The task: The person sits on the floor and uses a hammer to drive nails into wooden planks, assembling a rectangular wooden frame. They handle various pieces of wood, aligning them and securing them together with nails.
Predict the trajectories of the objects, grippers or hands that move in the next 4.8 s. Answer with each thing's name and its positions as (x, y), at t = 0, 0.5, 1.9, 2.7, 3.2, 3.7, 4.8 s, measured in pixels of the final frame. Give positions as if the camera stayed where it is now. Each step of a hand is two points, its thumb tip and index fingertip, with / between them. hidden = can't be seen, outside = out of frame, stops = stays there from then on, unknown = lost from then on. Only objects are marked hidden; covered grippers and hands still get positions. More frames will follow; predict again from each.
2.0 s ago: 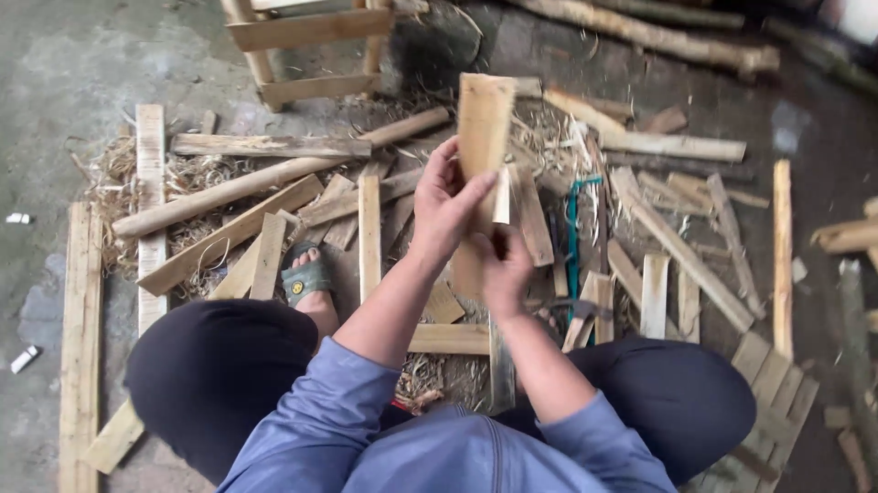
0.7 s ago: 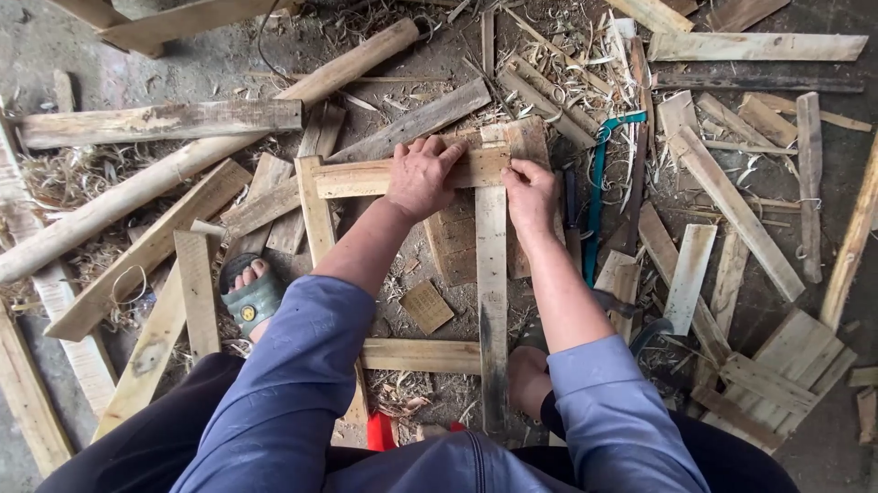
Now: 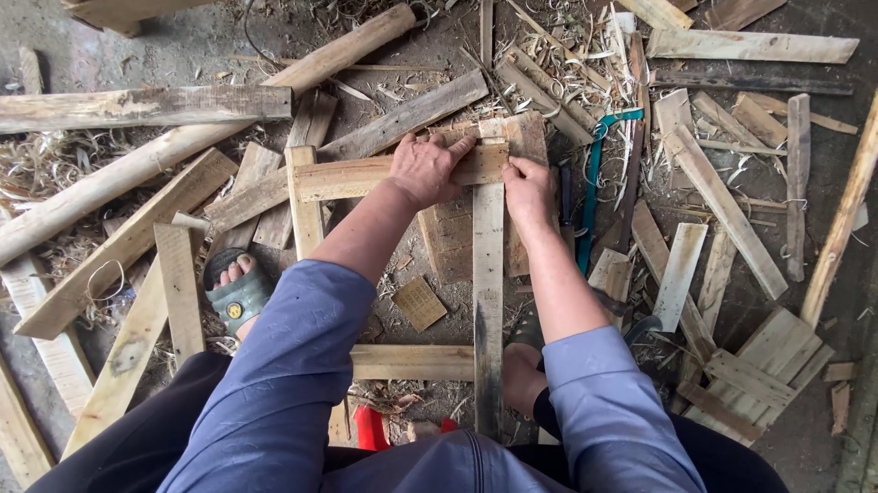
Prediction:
claw hammer with black grip: (604, 305) (604, 305) (588, 326) (519, 218) (519, 217) (518, 216) (508, 160)
right hand: (505, 169)/(509, 162) (502, 172)/(508, 162) (586, 322)/(594, 329) (504, 207)/(516, 205) (507, 208)/(518, 209) (504, 207)/(516, 207) (500, 155)/(508, 150)

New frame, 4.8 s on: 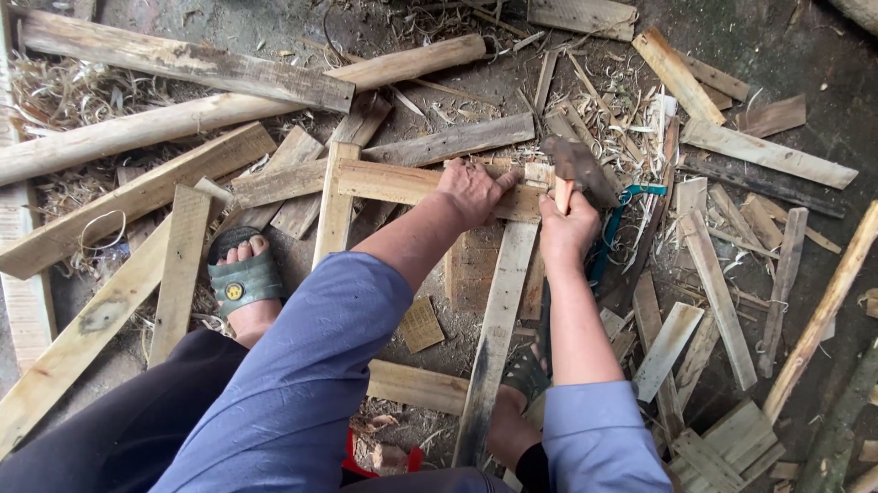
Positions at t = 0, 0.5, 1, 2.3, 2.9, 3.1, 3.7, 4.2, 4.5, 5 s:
short light wooden plank: (434, 189) (434, 188) (432, 189) (436, 195) (442, 196) (446, 190) stops
claw hammer with black grip: (564, 208) (555, 205) (550, 192) (590, 248) (573, 230) (572, 218) (576, 211) (578, 207) (576, 211) (580, 218)
left hand: (491, 219)/(517, 171) (494, 217)/(519, 168) (493, 217)/(515, 166) (498, 218)/(511, 173) (507, 212)/(507, 179) (508, 211)/(510, 178) (510, 214)/(511, 180) (516, 204)/(516, 183) stops
right hand: (545, 196)/(553, 192) (538, 194)/(547, 196) (536, 187)/(548, 188) (578, 239)/(584, 229) (562, 228)/(573, 217) (562, 221)/(573, 209) (556, 210)/(569, 206) (561, 206)/(574, 215) (557, 207)/(568, 209) (567, 218)/(574, 210)

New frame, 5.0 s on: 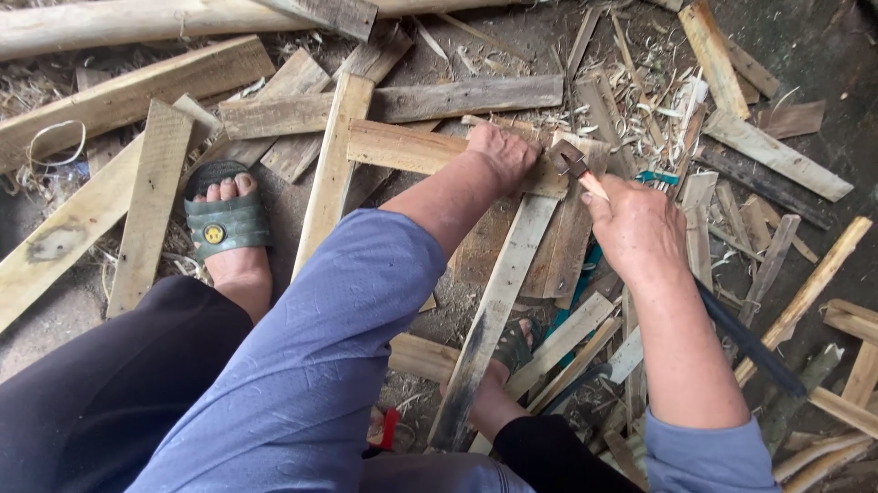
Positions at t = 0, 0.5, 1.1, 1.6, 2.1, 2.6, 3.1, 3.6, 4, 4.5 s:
claw hammer with black grip: (606, 203) (616, 193) (619, 168) (619, 157) (617, 212) (632, 222) (635, 236) (632, 226) (621, 193) (625, 169)
left hand: (515, 176)/(520, 150) (516, 169)/(517, 158) (526, 176)/(530, 155) (526, 166)/(524, 154) (522, 172)/(528, 148) (510, 190)/(514, 153) (511, 196)/(535, 153) (506, 190)/(525, 152) (517, 193)/(521, 147) (520, 188)/(525, 148)
right hand: (595, 200)/(599, 193) (602, 187)/(604, 196) (597, 170)/(601, 175) (601, 159)/(602, 156) (604, 212)/(605, 216) (623, 217)/(617, 223) (632, 227)/(622, 233) (627, 215)/(627, 205) (604, 177)/(611, 203) (612, 161)/(616, 185)

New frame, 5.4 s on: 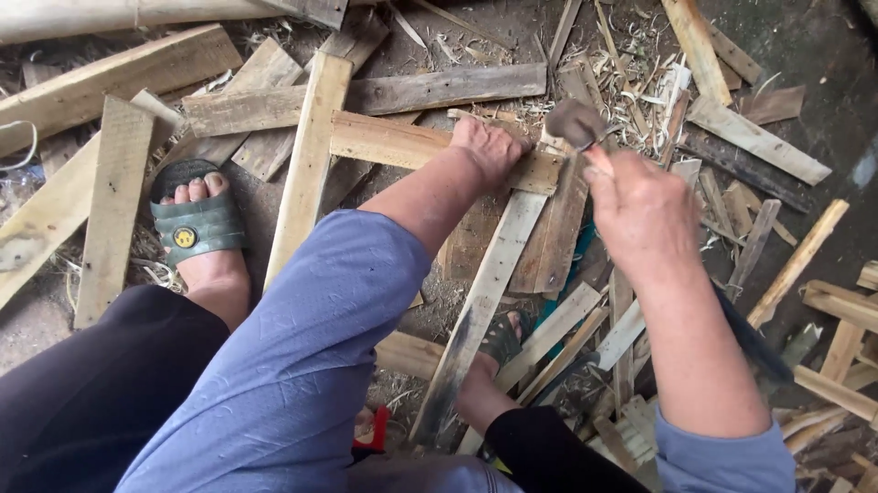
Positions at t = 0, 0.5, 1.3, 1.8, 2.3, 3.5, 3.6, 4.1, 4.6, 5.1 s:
short light wooden plank: (442, 151) (437, 153) (439, 165) (437, 170) (438, 168) (426, 161) (432, 156) (457, 158) (469, 134) (473, 131)
claw hammer with black grip: (608, 173) (601, 183) (601, 203) (591, 214) (615, 196) (588, 217) (592, 232) (550, 237) (550, 241) (543, 237)
left hand: (504, 185)/(508, 144) (503, 181)/(502, 144) (506, 189)/(507, 156) (507, 195)/(505, 160) (505, 196)/(504, 156) (499, 198)/(504, 153) (489, 195)/(502, 152) (520, 200)/(512, 144) (496, 176)/(524, 126) (531, 200)/(561, 172)
right hand: (598, 170)/(609, 176) (570, 173)/(593, 193) (589, 199)/(598, 201) (584, 212)/(593, 220) (601, 194)/(613, 198) (583, 212)/(577, 223) (579, 220)/(581, 232) (544, 229)/(543, 232) (543, 234)/(550, 230) (533, 232)/(543, 225)

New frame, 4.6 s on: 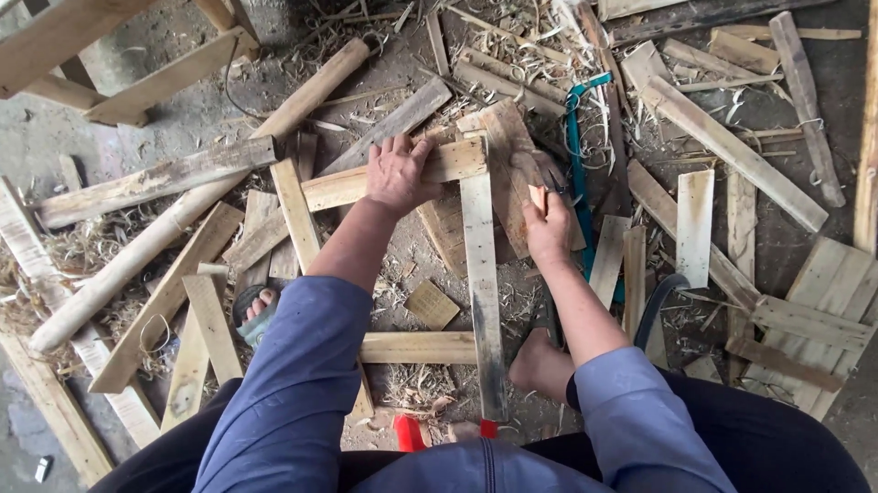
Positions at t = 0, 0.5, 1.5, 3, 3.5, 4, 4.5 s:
claw hammer with black grip: (539, 207) (535, 207) (528, 201) (522, 207) (514, 203) (509, 182) (496, 181)
left hand: (436, 190)/(430, 142) (470, 191)/(479, 154) (459, 186)/(458, 143) (456, 189)/(452, 152) stops
right hand: (525, 206)/(537, 197) (521, 208)/(530, 196) (519, 198)/(525, 218) (510, 202)/(521, 198) (500, 200)/(510, 200) (487, 174)/(494, 175) (486, 176)/(493, 176)

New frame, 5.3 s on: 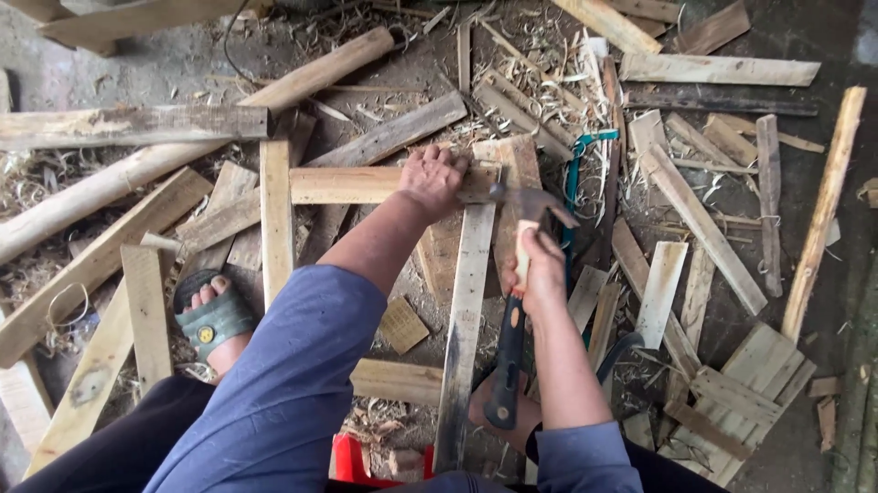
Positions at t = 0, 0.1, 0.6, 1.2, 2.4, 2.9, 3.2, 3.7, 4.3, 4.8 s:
claw hammer with black grip: (524, 260) (519, 256) (531, 259) (542, 259) (527, 255) (520, 256) (541, 239) (542, 238) (509, 233) (525, 234)
right hand: (533, 228)/(521, 233) (528, 225)/(517, 231) (544, 229)/(532, 234) (560, 230)/(546, 232) (539, 222)/(528, 225) (525, 221)/(517, 223) (537, 228)/(540, 219) (544, 230)/(546, 216) (501, 228)/(508, 219) (516, 227)/(523, 221)

